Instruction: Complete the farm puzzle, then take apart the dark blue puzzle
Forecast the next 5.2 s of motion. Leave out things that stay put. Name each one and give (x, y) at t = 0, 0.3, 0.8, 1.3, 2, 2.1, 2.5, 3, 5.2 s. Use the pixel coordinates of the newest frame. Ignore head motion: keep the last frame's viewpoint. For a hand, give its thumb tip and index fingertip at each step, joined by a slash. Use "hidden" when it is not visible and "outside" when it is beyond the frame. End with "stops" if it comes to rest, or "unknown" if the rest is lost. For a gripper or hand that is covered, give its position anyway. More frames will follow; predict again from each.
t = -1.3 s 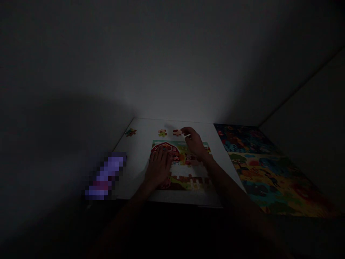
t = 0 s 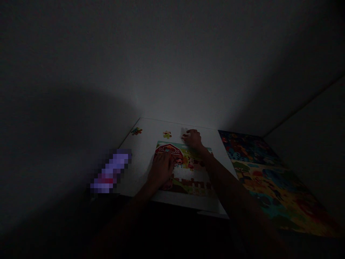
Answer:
yellow-green puzzle piece: (167, 135) (166, 135) (170, 138) (174, 136) (185, 165) (185, 166) (181, 171) (186, 164) (173, 134)
left hand: (172, 161)/(172, 152) (172, 160)/(172, 154) (172, 160)/(172, 154) (167, 162)/(172, 153) (169, 161)/(174, 156) (169, 161)/(174, 157) (169, 162)/(174, 157) (169, 162)/(174, 157) (182, 162)/(189, 156)
right hand: (183, 138)/(186, 133) (165, 137)/(170, 133) (170, 137)/(175, 131) (171, 135)/(175, 134) (184, 160)/(191, 160) (184, 161)/(191, 161) (183, 172)/(180, 166) (187, 164)/(192, 159) (133, 138)/(139, 133)

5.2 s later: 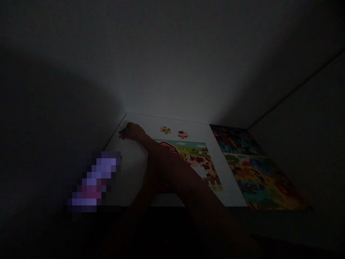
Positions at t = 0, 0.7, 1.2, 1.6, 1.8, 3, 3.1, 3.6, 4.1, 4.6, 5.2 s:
pink and brown cow puzzle piece: (183, 135) (183, 135) (183, 135) (183, 135) (183, 135) (184, 134) (185, 138) (189, 161) (189, 161) (187, 135) (189, 136)
yellow-green puzzle piece: (165, 130) (165, 130) (165, 130) (165, 130) (165, 130) (165, 130) (165, 130) (165, 130) (165, 130) (165, 130) (176, 147)
teal farmer puzzle piece: (123, 133) (178, 165) (178, 167) (176, 165) (177, 165) stops
left hand: (179, 159)/(185, 152) (167, 162)/(172, 159) (167, 162)/(172, 159) (167, 163)/(172, 159) (167, 162)/(172, 159) (175, 163)/(171, 152) (175, 163)/(172, 153) (174, 162)/(171, 153) (173, 161)/(171, 154) stops
right hand: (121, 137)/(127, 131) (182, 170)/(183, 163) (182, 173)/(175, 162) (177, 175)/(174, 175) (178, 180)/(172, 174) (180, 132)/(181, 129) unknown

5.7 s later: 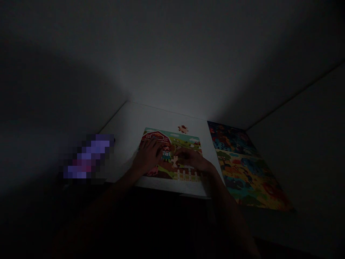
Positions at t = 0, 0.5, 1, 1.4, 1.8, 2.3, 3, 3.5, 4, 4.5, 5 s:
pink and brown cow puzzle piece: (183, 129) (183, 129) (183, 129) (183, 129) (183, 129) (183, 129) (183, 129) (183, 129) (182, 128) (190, 140) (186, 145)
farm puzzle: (171, 153) (171, 153) (171, 153) (171, 153) (171, 153) (171, 153) (171, 153) (172, 155) (172, 154) (169, 154) (164, 143)
left hand: (163, 149)/(163, 146) (163, 150)/(163, 146) (163, 150)/(164, 146) (163, 150)/(165, 146) (162, 150)/(163, 145) (162, 150)/(165, 146) (163, 151)/(164, 148) (155, 144)/(157, 144) (154, 141)/(155, 141) (181, 167)/(182, 156) (172, 153)/(175, 145)
right hand: (179, 163)/(176, 157) (180, 163)/(174, 156) (178, 156)/(182, 153) (178, 156)/(178, 155) (179, 160)/(180, 159) (179, 162)/(176, 158) (169, 180)/(175, 160) (184, 157)/(179, 153) (178, 129)/(184, 127) (190, 137)/(191, 130) (186, 144)/(185, 139)

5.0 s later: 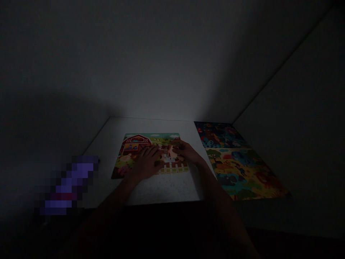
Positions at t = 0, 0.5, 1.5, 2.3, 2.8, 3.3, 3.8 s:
pink and brown cow puzzle piece: (172, 152) (170, 152) (170, 156) (172, 150) (171, 152) (177, 144) (178, 141)
right hand: (173, 150)/(172, 145) (173, 151)/(172, 145) (171, 156)/(167, 151) (175, 151)/(173, 143) (173, 150)/(179, 147) (179, 144)/(182, 140) (179, 143)/(181, 136)

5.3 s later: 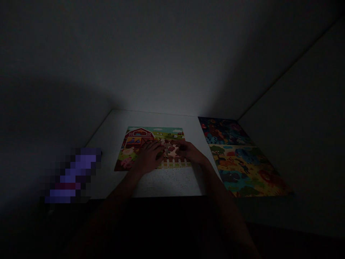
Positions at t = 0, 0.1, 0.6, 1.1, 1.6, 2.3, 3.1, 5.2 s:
left hand: (163, 154)/(165, 148) (163, 154)/(165, 148) (163, 154)/(165, 149) (163, 155)/(166, 149) (164, 156)/(168, 151) (165, 158)/(169, 154) (165, 159)/(169, 154) (140, 151)/(148, 146)
right hand: (176, 153)/(171, 145) (176, 153)/(171, 145) (175, 152)/(169, 143) (176, 153)/(169, 151) (176, 154)/(175, 155) (182, 141)/(179, 140) (175, 148)/(175, 137) (161, 147)/(167, 138)

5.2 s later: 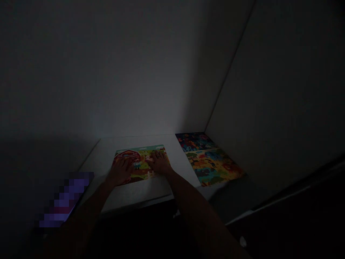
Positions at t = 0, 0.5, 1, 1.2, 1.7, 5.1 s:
farm puzzle: (141, 163) (141, 163) (144, 168) (146, 171) (157, 173) (165, 177)
left hand: (129, 168)/(136, 163) (128, 173)/(132, 163) (132, 172)/(132, 166) (135, 179)/(135, 171) (147, 181)/(144, 172) (144, 177)/(145, 170)
right hand: (147, 161)/(151, 153) (148, 162)/(153, 154) (152, 166)/(157, 158) (156, 169)/(160, 160) (167, 171)/(169, 162) unknown

